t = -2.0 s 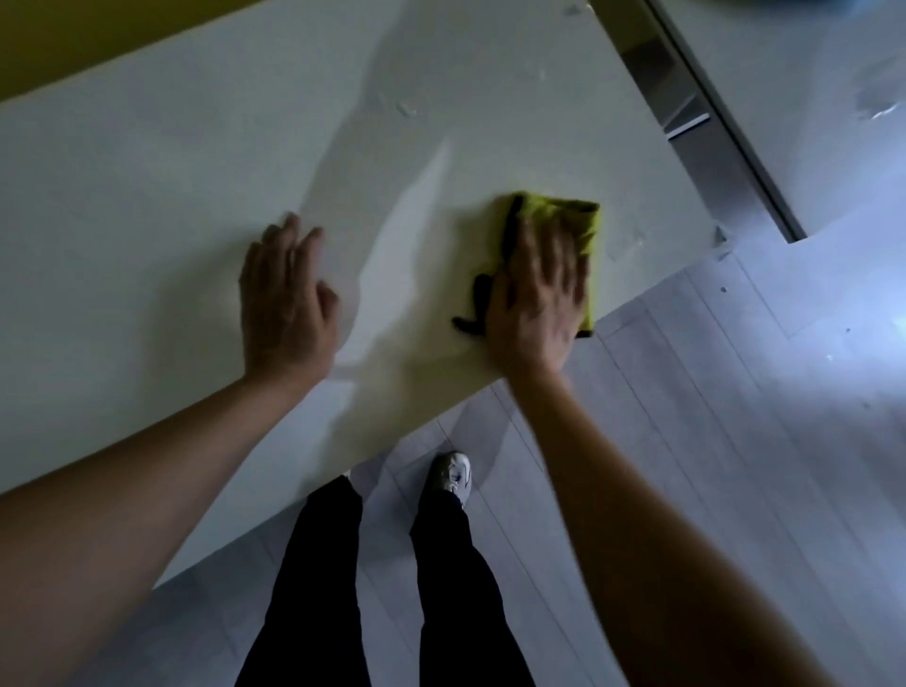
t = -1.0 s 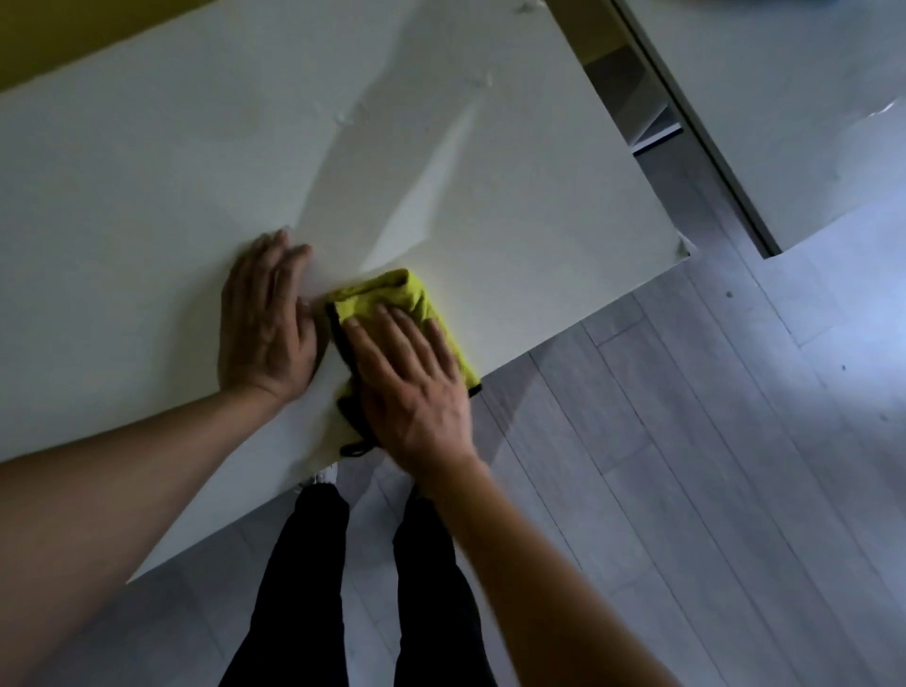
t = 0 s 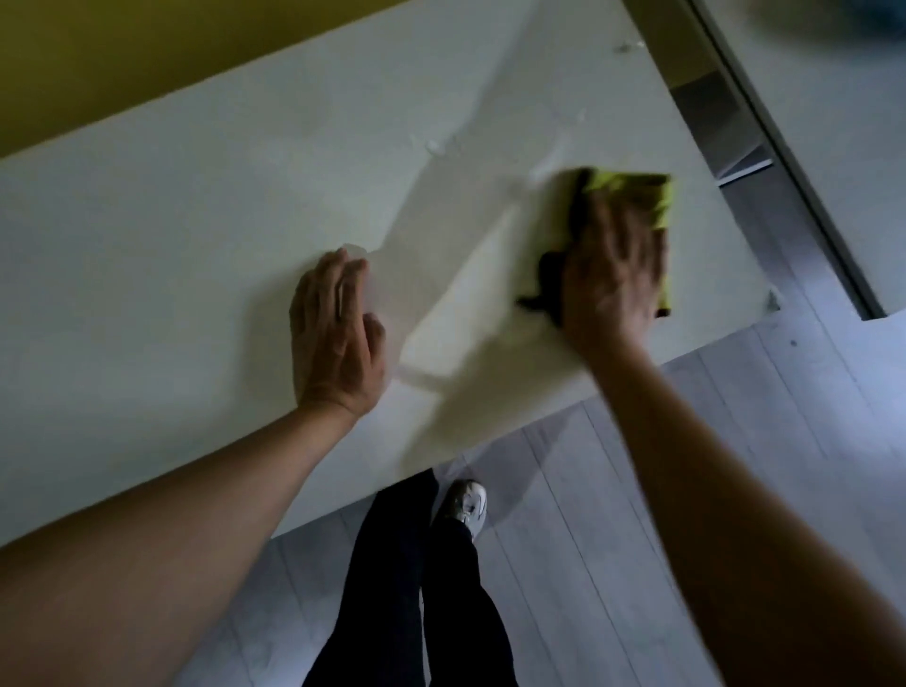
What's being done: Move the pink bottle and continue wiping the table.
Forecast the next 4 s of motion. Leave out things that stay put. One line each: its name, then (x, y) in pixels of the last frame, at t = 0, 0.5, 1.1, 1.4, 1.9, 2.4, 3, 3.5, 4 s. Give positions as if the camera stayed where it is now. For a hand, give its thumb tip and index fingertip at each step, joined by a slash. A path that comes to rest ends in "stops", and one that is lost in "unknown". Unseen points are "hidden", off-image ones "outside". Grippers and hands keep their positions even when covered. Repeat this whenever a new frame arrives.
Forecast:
yellow cloth with black trim: (617, 241) (402, 274) (501, 187) (424, 191) (361, 143) (597, 45) outside (317, 64) outside
left hand: (364, 316)/(352, 259) (333, 302)/(324, 257) (292, 194)/(276, 148) (284, 193)/(274, 144) (290, 195)/(253, 137) (283, 196)/(257, 139) (281, 197)/(253, 155) stops
right hand: (571, 253)/(607, 197) (363, 307)/(359, 254) (441, 220)/(489, 147) (392, 218)/(391, 161) (318, 183)/(327, 114) (541, 51)/outside outside (294, 102)/(284, 48) (490, 26)/outside

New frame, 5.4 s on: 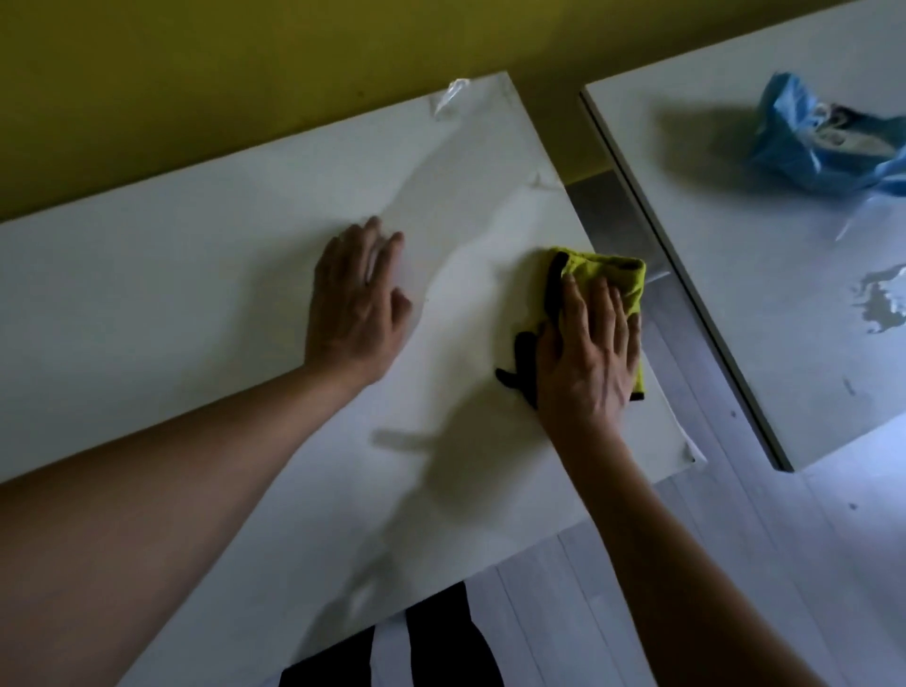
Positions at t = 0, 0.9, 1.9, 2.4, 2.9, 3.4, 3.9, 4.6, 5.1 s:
yellow cloth with black trim: (592, 320) (517, 123) (601, 293) (567, 231) (603, 315) (667, 427) (629, 358) (625, 474) (497, 550)
left hand: (394, 290)/(390, 241) (440, 269)/(430, 216) (441, 271)/(432, 216) (437, 272)/(432, 217) (438, 271)/(430, 215) (436, 271)/(432, 218) (435, 270)/(431, 215) (415, 515)/(464, 464) (422, 517)/(466, 461)
right hand: (556, 326)/(583, 280) (503, 92)/(524, 73) (595, 261)/(608, 259) (555, 199)/(577, 188) (599, 281)/(612, 275) (659, 395)/(669, 391) (628, 324)/(644, 314) (667, 483)/(687, 488) (488, 550)/(560, 549)

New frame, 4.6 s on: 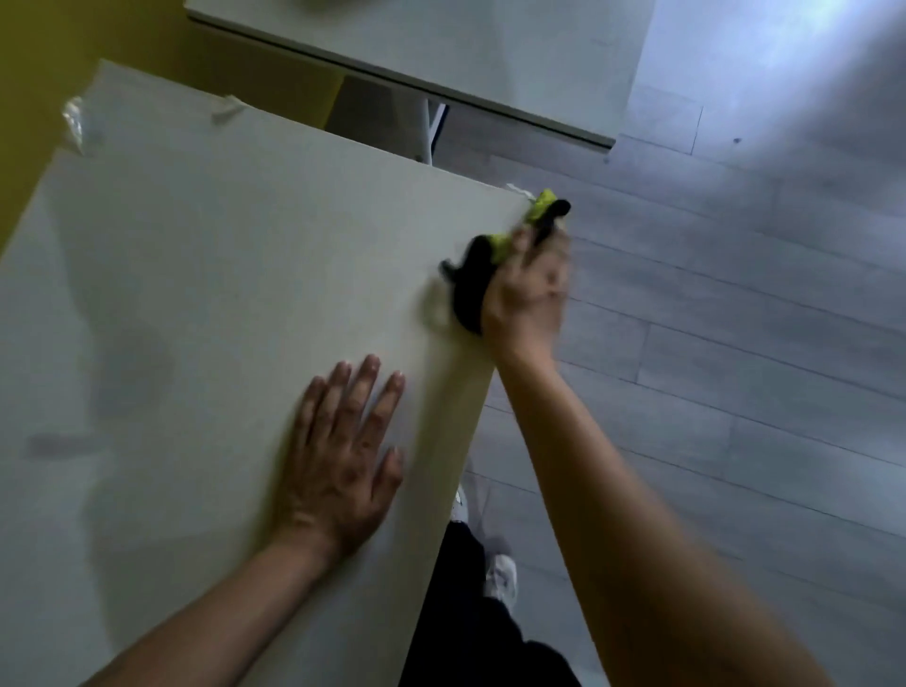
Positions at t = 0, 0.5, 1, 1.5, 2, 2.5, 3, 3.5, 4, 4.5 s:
yellow cloth with black trim: (507, 261) (469, 402) (505, 284) (488, 318) (424, 545) (464, 417) outside (386, 662) (395, 621) outside
left hand: (393, 443)/(390, 374) (400, 440)/(391, 371) (392, 436)/(391, 369) (389, 431)/(393, 368) (384, 434)/(392, 373) (350, 558)/(349, 492) outside outside outside outside
right hand: (531, 233)/(556, 225) (461, 409)/(508, 355) (499, 295)/(540, 245) (483, 324)/(532, 275) (413, 556)/(464, 495) (448, 421)/(505, 370) outside/(415, 666) (374, 677)/(432, 619) (381, 635)/(439, 580) outside

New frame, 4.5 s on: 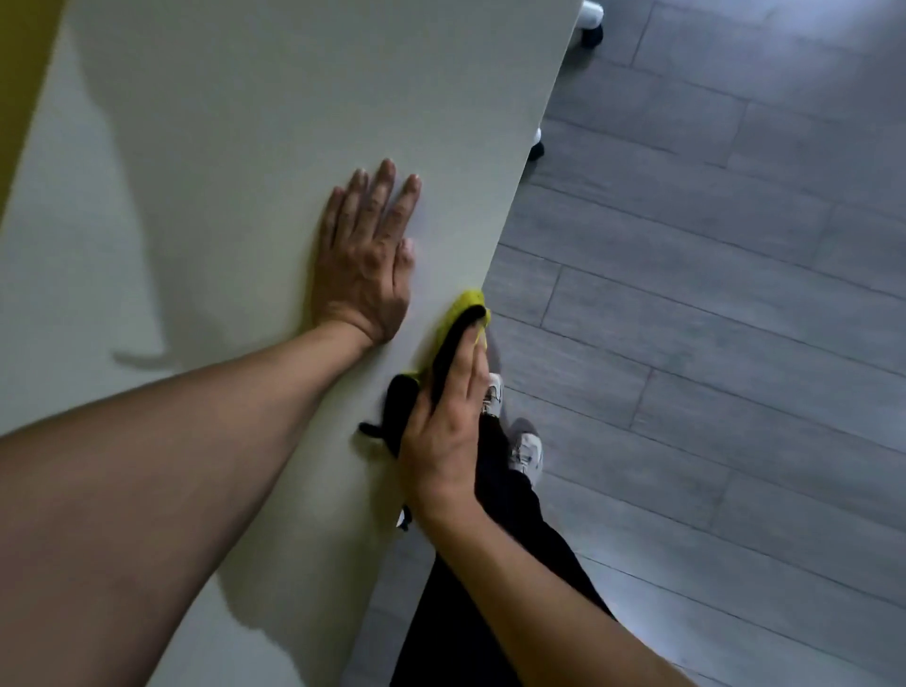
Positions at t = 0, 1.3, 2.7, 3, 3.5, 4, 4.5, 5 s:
yellow cloth with black trim: (436, 371) (464, 291) (355, 591) (407, 455) outside outside outside outside
left hand: (402, 239)/(405, 175) (257, 592)/(254, 530) (261, 587)/(256, 528) (260, 589)/(254, 528) (260, 592)/(256, 528) (255, 596)/(250, 538) outside/(243, 660) outside
right hand: (424, 384)/(476, 325) (458, 302)/(508, 245) (349, 591)/(397, 552) (399, 466)/(444, 425) outside/(351, 676) outside outside/(353, 669) outside

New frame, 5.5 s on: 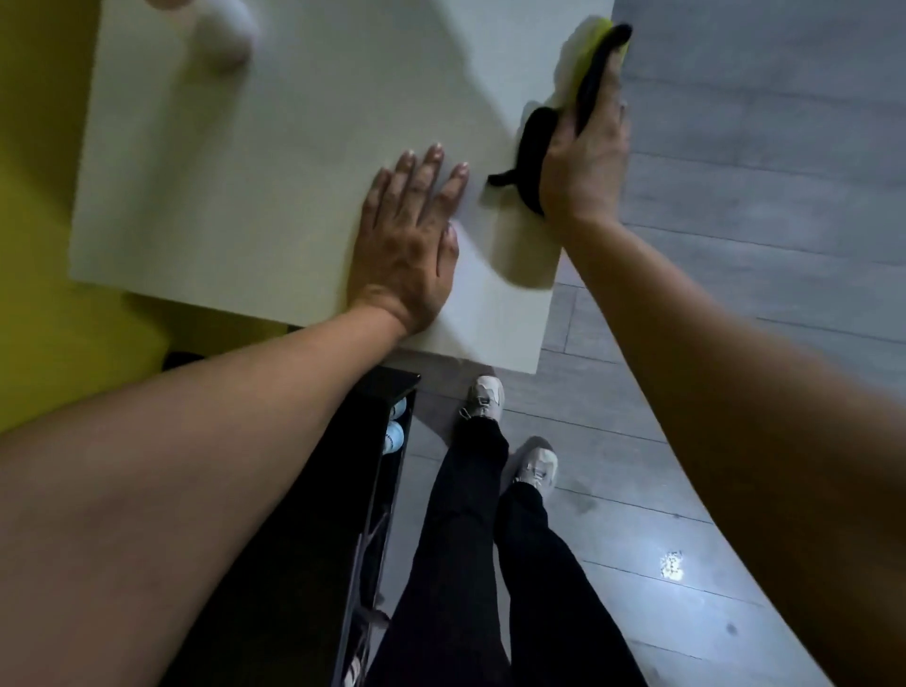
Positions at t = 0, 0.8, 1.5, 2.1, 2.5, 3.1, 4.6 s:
yellow cloth with black trim: (573, 116) (626, 242) (373, 29) (360, 129) (307, 327) (438, 334) (288, 289)
left hand: (446, 223)/(452, 161) (433, 220)/(433, 166) (479, 268)/(430, 219) (535, 218)/(462, 262) (503, 231)/(466, 290) (495, 234)/(468, 284) (489, 231)/(466, 283)
right hand: (570, 114)/(621, 56) (621, 208)/(627, 174) (396, 39)/outside (379, 113)/(295, 139) (343, 278)/(292, 337) (487, 365)/(490, 403) (308, 327)/(307, 347)

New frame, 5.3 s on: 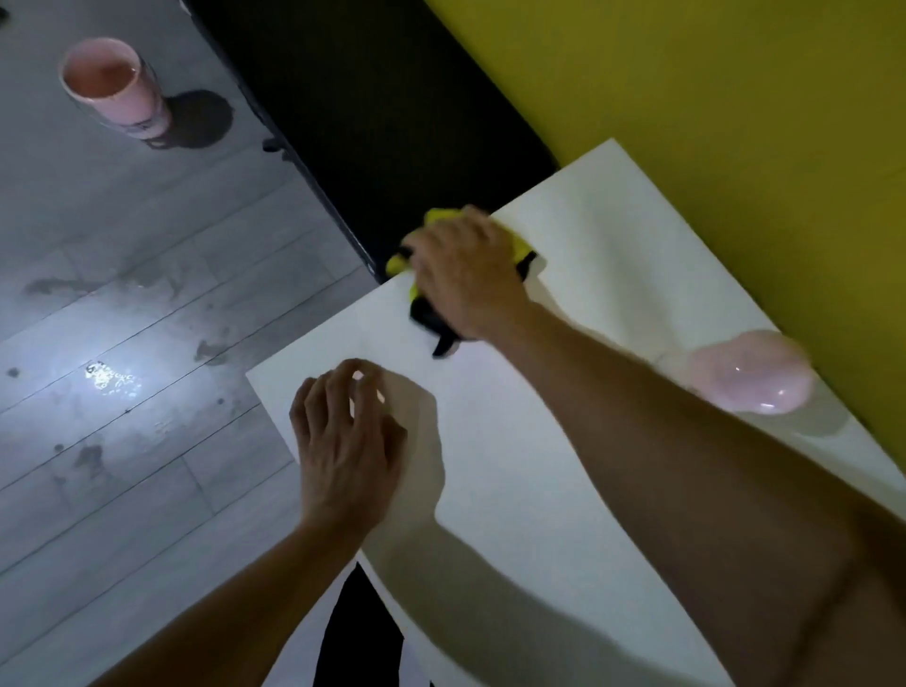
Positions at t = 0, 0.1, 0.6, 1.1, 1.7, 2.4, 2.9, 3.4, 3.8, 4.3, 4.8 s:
yellow cloth with black trim: (459, 272) (528, 223) (537, 218) (601, 186) (630, 210) (677, 265) (806, 409) (762, 354) (885, 489) (780, 375) outside
left hand: (375, 421)/(364, 379) (385, 418)/(368, 370) (537, 358)/(526, 295) (564, 342)/(544, 283) (572, 337)/(550, 281) (578, 332)/(552, 278) (586, 337)/(557, 282) (598, 434)/(618, 385) (735, 501)/(737, 442) (732, 495)/(737, 435) (741, 497)/(740, 437)
right hand: (418, 262)/(415, 245) (491, 202)/(493, 200) (501, 196)/(500, 189) (602, 155)/(603, 123) (635, 178)/(637, 138) (684, 239)/(673, 199) (796, 389)/(807, 349) (771, 319)/(770, 301) (897, 462)/(896, 439) (785, 347)/(788, 333) outside

